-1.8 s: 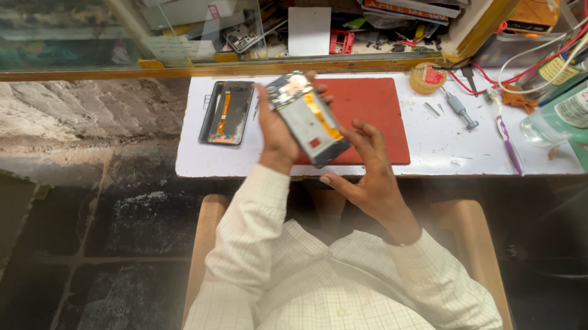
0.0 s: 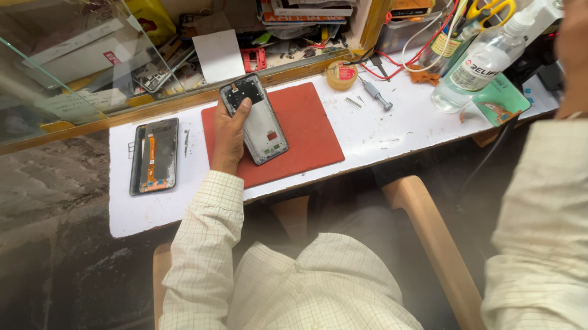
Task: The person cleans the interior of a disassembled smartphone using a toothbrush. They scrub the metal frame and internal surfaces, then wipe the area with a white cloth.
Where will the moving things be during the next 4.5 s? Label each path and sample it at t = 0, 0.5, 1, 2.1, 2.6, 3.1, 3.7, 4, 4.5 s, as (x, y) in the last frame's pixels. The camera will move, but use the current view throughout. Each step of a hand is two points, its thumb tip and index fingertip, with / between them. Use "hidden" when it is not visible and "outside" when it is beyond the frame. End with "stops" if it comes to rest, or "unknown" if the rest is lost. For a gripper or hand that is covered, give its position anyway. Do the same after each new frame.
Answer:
disassembled smartphone frame: (254, 120) (254, 119) (250, 120) (240, 126) stops
purple and white toothbrush: hidden hidden hidden (256, 120) (243, 129) (243, 132) (279, 177) (255, 147) (237, 131)
left hand: (249, 100)/(246, 90) (248, 99)/(244, 88) (244, 101)/(238, 85) (194, 101)/(228, 80) (195, 100)/(229, 78) (193, 99)/(229, 77) (194, 99)/(229, 79) (195, 99)/(230, 79) (194, 102)/(229, 83)

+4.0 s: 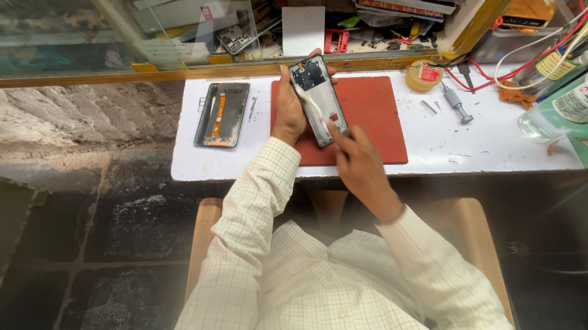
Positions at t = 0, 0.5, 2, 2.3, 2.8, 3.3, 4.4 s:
purple and white toothbrush: (326, 126) (311, 105) (341, 94) (348, 117) (359, 166) (344, 171) (357, 146)
right hand: (340, 148)/(328, 124) (326, 129)/(319, 101) (352, 116)/(345, 91) (359, 139)/(351, 114) (368, 191)/(359, 166) (361, 193)/(351, 168) (360, 177)/(353, 149)

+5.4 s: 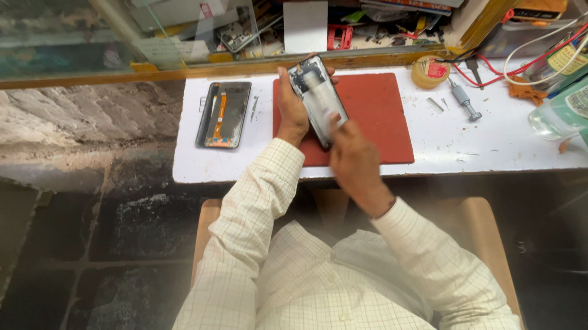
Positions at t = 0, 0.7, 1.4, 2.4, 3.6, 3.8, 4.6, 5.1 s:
purple and white toothbrush: (332, 114) (329, 97) (310, 109) (341, 95) (321, 99) (331, 92) (319, 101) (333, 95)
right hand: (340, 142)/(332, 115) (334, 129)/(328, 99) (328, 131)/(322, 103) (338, 126)/(337, 97) (334, 132)/(328, 102) (338, 128)/(333, 99) (329, 130)/(323, 101) (334, 129)/(330, 102)

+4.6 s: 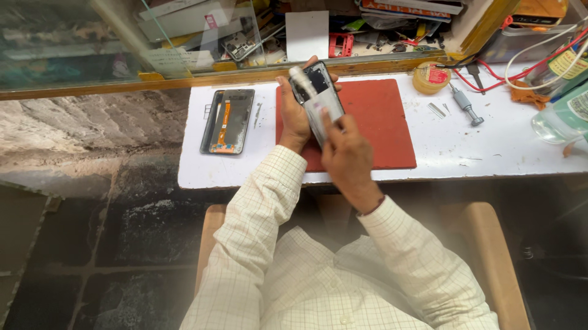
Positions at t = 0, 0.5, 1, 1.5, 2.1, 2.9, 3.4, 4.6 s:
purple and white toothbrush: (321, 107) (334, 102) (325, 134) (352, 182) (366, 165) (336, 100) (340, 99) (354, 120)
right hand: (331, 136)/(325, 107) (336, 134)/(332, 108) (344, 159)/(328, 135) (369, 207)/(355, 181) (370, 193)/(368, 167) (338, 126)/(336, 102) (347, 123)/(344, 98) (366, 148)/(359, 125)

